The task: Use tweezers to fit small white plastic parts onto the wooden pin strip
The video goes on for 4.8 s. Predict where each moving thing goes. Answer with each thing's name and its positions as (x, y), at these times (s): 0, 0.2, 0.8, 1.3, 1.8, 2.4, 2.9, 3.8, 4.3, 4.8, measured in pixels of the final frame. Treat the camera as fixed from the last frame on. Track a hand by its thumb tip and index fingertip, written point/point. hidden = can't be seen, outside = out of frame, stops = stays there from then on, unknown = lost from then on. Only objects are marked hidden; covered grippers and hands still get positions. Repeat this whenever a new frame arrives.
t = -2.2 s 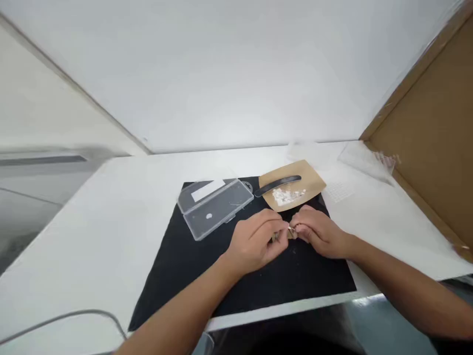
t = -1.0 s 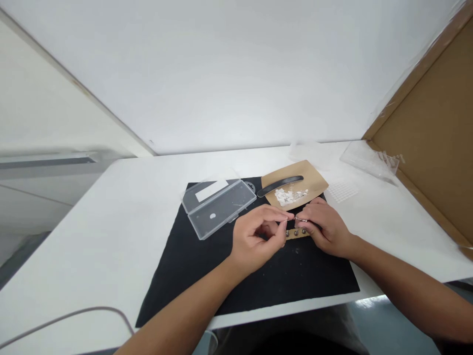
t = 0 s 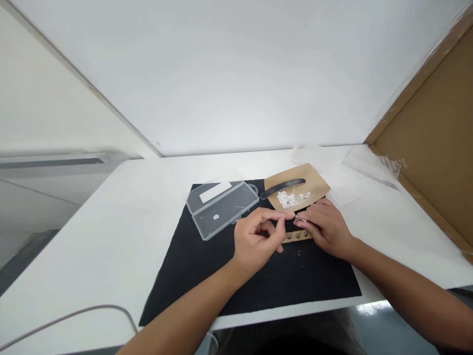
small metal nail-tip holder pin: (301, 220) (299, 220) (298, 221) (301, 219) (307, 208) stops
left hand: (285, 220)/(284, 219) (284, 213)/(279, 217) (283, 210)/(278, 213) (280, 212)/(282, 214) (273, 207)/(276, 208) (272, 208)/(279, 208) (262, 203)/(265, 202) (258, 206)/(258, 212) (258, 206)/(258, 209) (270, 201)/(272, 205)
right hand: (298, 223)/(296, 222) (297, 224)/(293, 223) (296, 225)/(289, 223) (299, 221)/(293, 220) (304, 209)/(301, 208) stops

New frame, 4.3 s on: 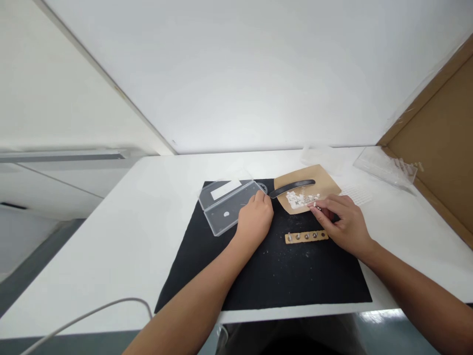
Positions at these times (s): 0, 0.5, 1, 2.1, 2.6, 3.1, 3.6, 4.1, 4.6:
clear plastic hinged case: (231, 204) (231, 204) (231, 204) (228, 198) (226, 197) (230, 194) (229, 199) (228, 200) (227, 204)
small metal nail-tip holder pin: (317, 207) (317, 208) (318, 207) (321, 200) (322, 201) (320, 201) (322, 203) (329, 198) (326, 207)
left hand: (267, 205)/(267, 208) (280, 201)/(282, 204) (280, 196)/(283, 193) (257, 192)/(254, 193) (248, 181)/(238, 180) (233, 173)/(226, 176) (239, 185)/(234, 185) (259, 193)/(235, 187) (242, 184)/(231, 189)
right hand: (314, 208)/(312, 209) (313, 210)/(312, 210) (314, 208)/(312, 209) (318, 205)/(307, 197) (318, 205)/(308, 199) (319, 204)/(309, 197) (320, 201)/(314, 196) (325, 196)/(319, 192) (321, 206)/(323, 206)

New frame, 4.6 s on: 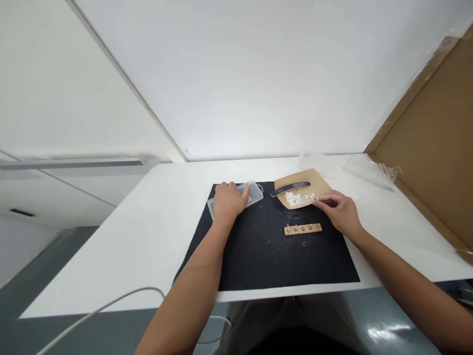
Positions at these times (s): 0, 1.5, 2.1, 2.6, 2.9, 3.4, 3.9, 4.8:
small metal nail-tip holder pin: (317, 200) (318, 224) (316, 224) (312, 224) stops
left hand: (246, 185)/(236, 190) (289, 236)/(283, 215) (289, 234)/(287, 229) (288, 235)/(285, 229) (287, 235)/(285, 229) (283, 232)/(282, 226) stops
right hand: (313, 201)/(316, 202) (319, 226)/(317, 226) (319, 226)/(316, 226) (321, 228)/(317, 217) (346, 194)/(345, 184) (369, 163)/(374, 166) (395, 166)/(404, 164) (377, 175)/(399, 164)

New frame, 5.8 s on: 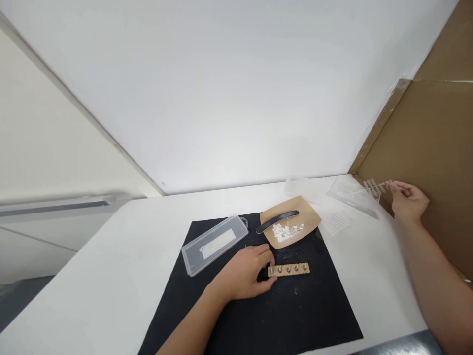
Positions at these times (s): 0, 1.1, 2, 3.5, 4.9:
sprue of translucent nail tips: (375, 188) (378, 178) (258, 234) (250, 225) (248, 226)
left hand: (272, 279)/(272, 271) (275, 260)/(270, 248) (265, 244)/(270, 233) (246, 230)/(250, 231) (248, 231)/(246, 227)
right hand: (391, 185)/(395, 183) (395, 173)/(400, 167) (266, 207)/(268, 207) (276, 208)/(276, 210) (369, 197)/(371, 198)

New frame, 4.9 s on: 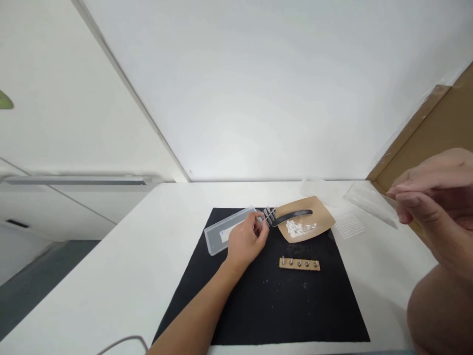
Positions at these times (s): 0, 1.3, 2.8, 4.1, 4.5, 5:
sprue of translucent nail tips: (267, 216) (249, 214) stops
left hand: (264, 222)/(263, 218) (243, 215)/(243, 216) (299, 262)/(305, 259) (282, 244)/(284, 244) (278, 229)/(277, 216) (289, 224)/(283, 218)
right hand: (397, 197)/(400, 197) (347, 218)/(345, 221) (305, 264)/(315, 248) (285, 244)/(291, 245) (306, 221)/(311, 223) (324, 217)/(327, 224)

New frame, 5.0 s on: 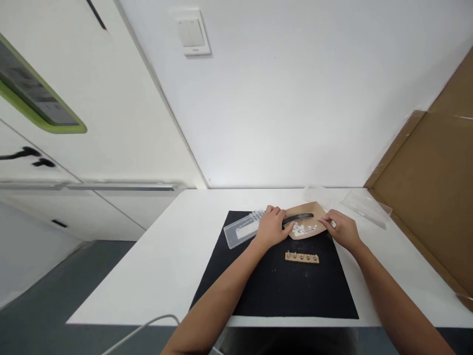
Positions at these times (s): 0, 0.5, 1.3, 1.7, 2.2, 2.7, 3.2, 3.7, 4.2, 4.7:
curved black nail file: (296, 217) (295, 213) (298, 219) (299, 210) (300, 220) (289, 209) (291, 211) (292, 211) stops
left hand: (293, 223)/(288, 219) (291, 223)/(288, 219) (292, 226)/(290, 225) (286, 220)/(288, 220) (292, 223)/(292, 219) (291, 222)/(291, 222) (298, 230)/(301, 226) stops
right hand: (322, 218)/(324, 224) (314, 223)/(319, 228) (313, 225)/(318, 230) (312, 226)/(317, 230) (318, 221)/(320, 223) (317, 219)/(321, 224) (312, 218)/(315, 223) (311, 218)/(315, 225) (306, 219)/(310, 226) (302, 221)/(307, 229)

